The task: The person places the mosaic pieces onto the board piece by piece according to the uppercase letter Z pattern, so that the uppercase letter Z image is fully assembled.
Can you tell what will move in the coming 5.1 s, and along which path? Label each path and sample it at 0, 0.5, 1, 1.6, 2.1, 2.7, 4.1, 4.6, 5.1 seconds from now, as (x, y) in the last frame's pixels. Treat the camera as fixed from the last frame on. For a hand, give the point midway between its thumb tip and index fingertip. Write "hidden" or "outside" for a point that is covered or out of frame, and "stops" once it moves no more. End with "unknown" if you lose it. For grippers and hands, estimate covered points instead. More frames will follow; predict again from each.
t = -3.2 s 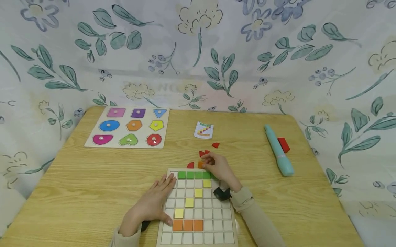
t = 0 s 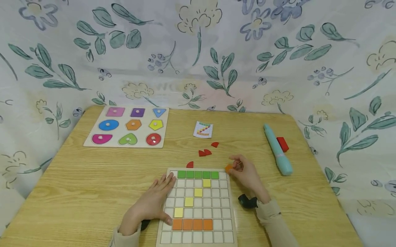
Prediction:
orange square tile: (230, 168) (220, 216) (218, 223) stops
red quarter-circle tile: (215, 144) (215, 144) (215, 144) (215, 144) (217, 145) (226, 168) (214, 182) stops
red quarter-circle tile: (207, 152) (207, 152) (207, 152) (207, 152) (207, 152) (207, 152) (207, 152) (209, 165) (210, 164)
right hand: (224, 167) (214, 209) (209, 203) (213, 139) (212, 144) (223, 166) (203, 149) (207, 157) (208, 165)

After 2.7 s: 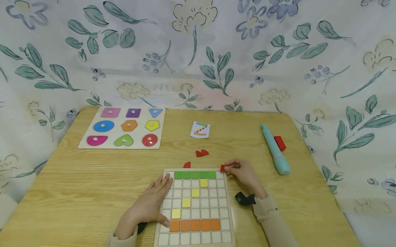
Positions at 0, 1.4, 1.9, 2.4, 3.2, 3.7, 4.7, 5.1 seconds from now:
red quarter-circle tile: (223, 168) (212, 183) stops
red quarter-circle tile: (204, 153) (204, 153) (206, 165) (207, 165) (213, 184) (205, 193) stops
right hand: (221, 166) (200, 149) (204, 158) (205, 165) (212, 182) (199, 192) (194, 190) (190, 175)

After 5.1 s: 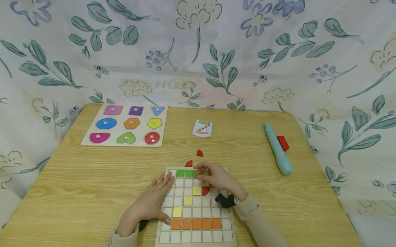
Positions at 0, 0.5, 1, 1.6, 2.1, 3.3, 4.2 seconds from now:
red quarter-circle tile: (189, 164) hidden hidden hidden hidden (205, 193) (196, 201)
right hand: (192, 174) (185, 160) (201, 162) (218, 165) (223, 167) (203, 187) (194, 196)

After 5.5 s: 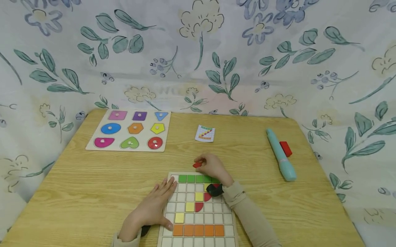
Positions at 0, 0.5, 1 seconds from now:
red quarter-circle tile: (197, 165) (203, 166) (193, 211)
right hand: (191, 166) (197, 167) (190, 208)

